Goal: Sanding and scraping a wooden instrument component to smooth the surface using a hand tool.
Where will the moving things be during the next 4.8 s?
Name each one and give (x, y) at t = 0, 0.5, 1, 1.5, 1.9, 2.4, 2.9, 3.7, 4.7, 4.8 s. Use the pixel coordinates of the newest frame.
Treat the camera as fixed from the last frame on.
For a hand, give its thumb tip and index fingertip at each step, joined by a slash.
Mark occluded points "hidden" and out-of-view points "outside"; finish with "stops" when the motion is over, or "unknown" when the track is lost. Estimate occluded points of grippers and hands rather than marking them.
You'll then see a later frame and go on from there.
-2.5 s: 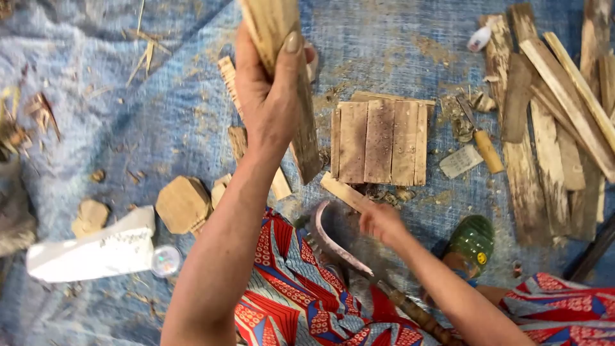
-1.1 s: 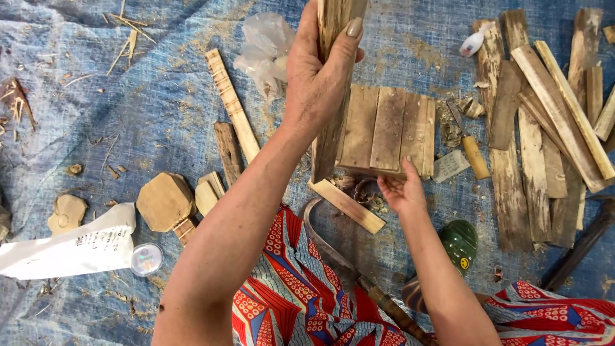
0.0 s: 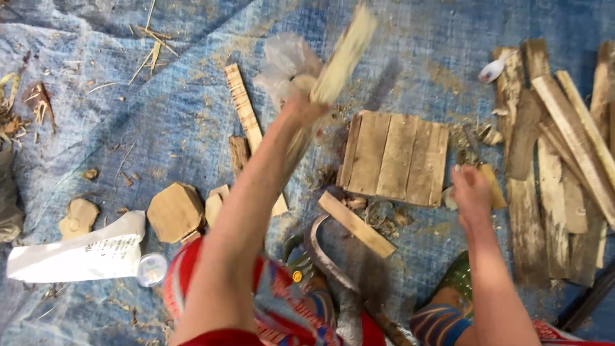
long weathered wooden plank: (322, 96) (325, 184) (302, 185) (241, 55) outside (327, 19) (358, 82) (369, 113) (368, 120) (377, 119)
hooked billhook knife with long handle: (359, 296) (359, 296) (359, 296) (352, 290) outside outside (610, 284) (614, 250) (594, 219) (536, 234)
left hand: (327, 105)/(316, 100) (331, 145)/(332, 156) (312, 151)/(303, 158) (247, 30)/(252, 22) outside (376, 17)/(369, 23) (353, 45)/(316, 13) (306, 117)/(295, 87) (314, 126)/(295, 95) (322, 132)/(302, 99)
right hand: (453, 170)/(459, 170) (445, 152)/(429, 164) (448, 164)/(453, 165) (344, 285)/(341, 263) (410, 267)/(399, 249) (469, 242)/(462, 236) (437, 215)/(428, 209) (383, 223)/(390, 231) (389, 218)/(393, 222) (379, 236)/(376, 235)

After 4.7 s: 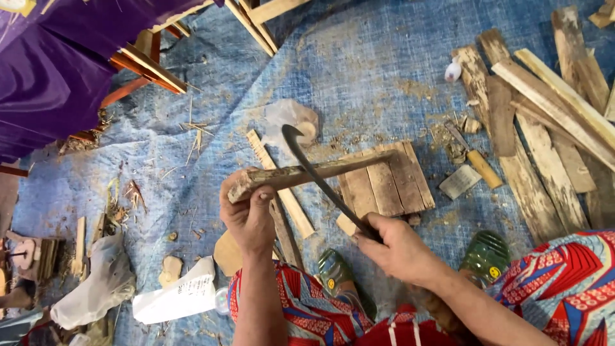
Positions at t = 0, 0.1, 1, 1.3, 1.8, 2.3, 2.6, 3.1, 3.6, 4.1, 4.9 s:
long weathered wooden plank: (307, 174) (311, 173) (304, 178) (304, 180) (304, 180) (303, 180) (302, 179) (297, 181) (291, 176) (292, 177) (282, 161)
hooked billhook knife with long handle: (370, 233) (361, 246) (362, 234) (360, 241) (364, 245) (367, 238) (366, 238) (372, 236) (367, 241) (375, 225) (392, 211)
left hand: (267, 190)/(247, 174) (273, 193)/(250, 177) (269, 196)/(250, 181) (271, 196)/(252, 181) (270, 196)/(253, 183) (270, 193)/(251, 178) (268, 192)/(250, 177) (260, 192)/(249, 184) (258, 184)/(246, 182) (249, 184)/(239, 187) (229, 154)/(224, 159)
right hand: (358, 243)/(362, 247) (351, 261)/(351, 260) (360, 249)/(358, 250) (357, 257)/(356, 258) (355, 256)/(356, 259) (359, 252)/(361, 253) (358, 252)/(360, 250) (362, 242)/(370, 247) (360, 251)/(366, 253) (372, 230)/(376, 236) (381, 211)/(386, 215)

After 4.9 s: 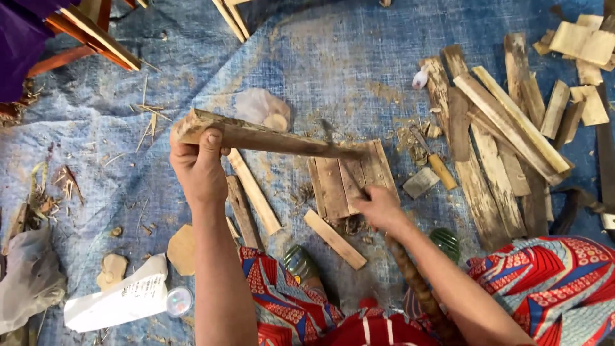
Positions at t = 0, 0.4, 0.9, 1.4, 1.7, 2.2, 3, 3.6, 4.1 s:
long weathered wooden plank: (269, 140) (268, 139) (206, 140) (192, 148) (192, 152) (304, 125) (298, 146) (294, 156) (292, 159)
hooked billhook knife with long handle: (367, 200) (379, 192) (382, 197) (401, 194) (402, 192) (399, 196) (349, 241) (337, 235) (337, 237)
left hand: (212, 127)/(206, 132) (205, 129)/(200, 128) (131, 108)/(135, 116) (82, 141)/(88, 135) (135, 122)/(115, 124) (288, 109)/(272, 61) (243, 153)/(254, 133) (238, 158)/(239, 154) (245, 187)/(247, 153)
right hand: (355, 201)/(358, 206) (367, 195)/(371, 199) (362, 199)/(372, 198) (388, 195)/(389, 198) (388, 193)/(395, 200) (384, 198)/(390, 201) (329, 250)/(332, 248) (323, 242)/(322, 245) (321, 250)/(323, 253)

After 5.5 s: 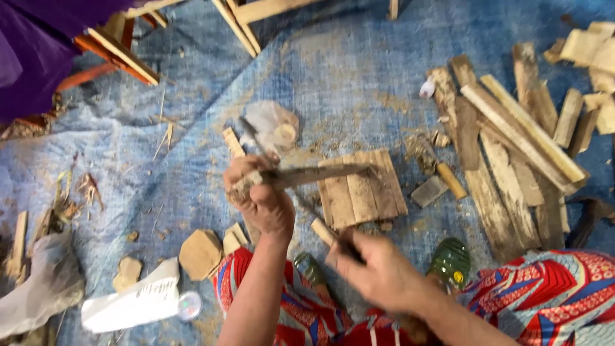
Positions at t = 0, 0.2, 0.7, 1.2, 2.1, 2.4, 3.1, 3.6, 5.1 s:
long weathered wooden plank: (300, 176) (300, 175) (297, 173) (289, 170) (287, 171) (288, 169) (289, 165) (283, 163) (282, 173)
hooked billhook knife with long handle: (344, 245) (344, 243) (346, 236) (347, 228) (354, 224) (359, 222) (367, 214) (377, 212) (312, 247)
left hand: (259, 191)/(257, 175) (254, 196)/(256, 171) (249, 190)/(250, 164) (245, 170)/(256, 172) (234, 175)/(241, 160) (231, 170)/(239, 151) (229, 162)/(239, 152) (226, 160)/(233, 143) (205, 170)/(212, 169)
right hand: (333, 260)/(332, 261) (331, 255)/(332, 259) (336, 247)/(339, 251) (336, 234)/(340, 241) (346, 233)/(351, 240) (350, 226)/(354, 236) (358, 216)/(361, 224) (369, 218)/(372, 221) (311, 251)/(292, 214)

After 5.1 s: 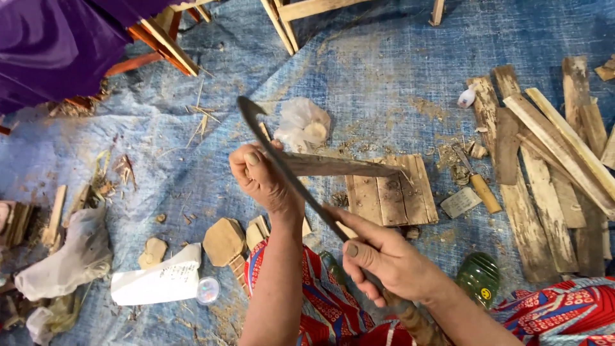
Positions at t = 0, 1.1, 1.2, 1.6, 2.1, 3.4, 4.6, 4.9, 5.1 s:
long weathered wooden plank: (322, 165) (319, 164) (316, 167) (317, 162) (314, 163) (308, 151) (307, 149) (317, 147) (319, 143)
hooked billhook knife with long handle: (346, 240) (349, 238) (365, 227) (354, 234) (360, 226) (381, 221) (395, 211) (406, 204) (445, 161)
left hand: (251, 156)/(255, 157) (238, 150)/(244, 153) (232, 151)/(241, 156) (226, 146)/(234, 148) (218, 138)/(229, 149) (221, 116)/(228, 127) (222, 121)/(227, 125) (288, 120)/(280, 109) (291, 120)/(283, 107)
right hand: (347, 244)/(326, 207) (347, 245)/(330, 209) (361, 230)/(353, 202) (349, 237)/(334, 207) (353, 228)/(347, 206) (371, 216)/(364, 204) (392, 215)/(394, 196) (413, 202)/(409, 185) (457, 175)/(439, 148)

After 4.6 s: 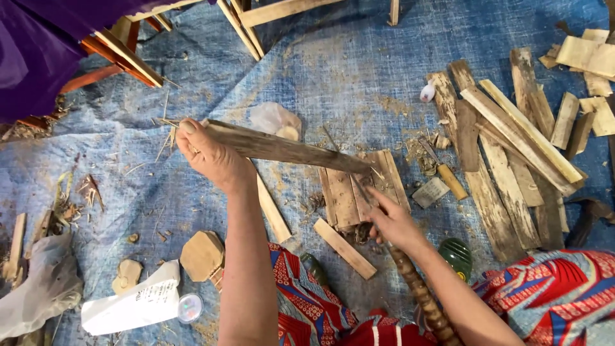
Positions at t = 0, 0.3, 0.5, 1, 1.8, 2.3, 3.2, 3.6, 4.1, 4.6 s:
long weathered wooden plank: (279, 149) (288, 146) (290, 141) (321, 135) (324, 138) (326, 138) (273, 150) (229, 143) (241, 128) (241, 78)
hooked billhook knife with long handle: (370, 202) (366, 197) hidden (417, 124) (418, 134) (425, 136) (403, 169) (398, 235) stops
left hand: (186, 127)/(193, 130) (256, 121)/(246, 110) (259, 120)/(249, 108) (286, 150)/(280, 133) (284, 159)/(273, 144) (289, 159)/(277, 145) (282, 133)/(271, 127) (187, 118)/(192, 116) (191, 113)/(211, 107) (302, 113)/(293, 107)
right hand: (368, 206)/(368, 188) (387, 192)/(381, 176) (424, 162)/(406, 138) (400, 192)/(387, 171) (400, 199)/(391, 182) (407, 197)/(398, 180) (407, 189)/(411, 176) (434, 185)/(436, 198) (338, 173)/(316, 124) (336, 154)/(322, 109)

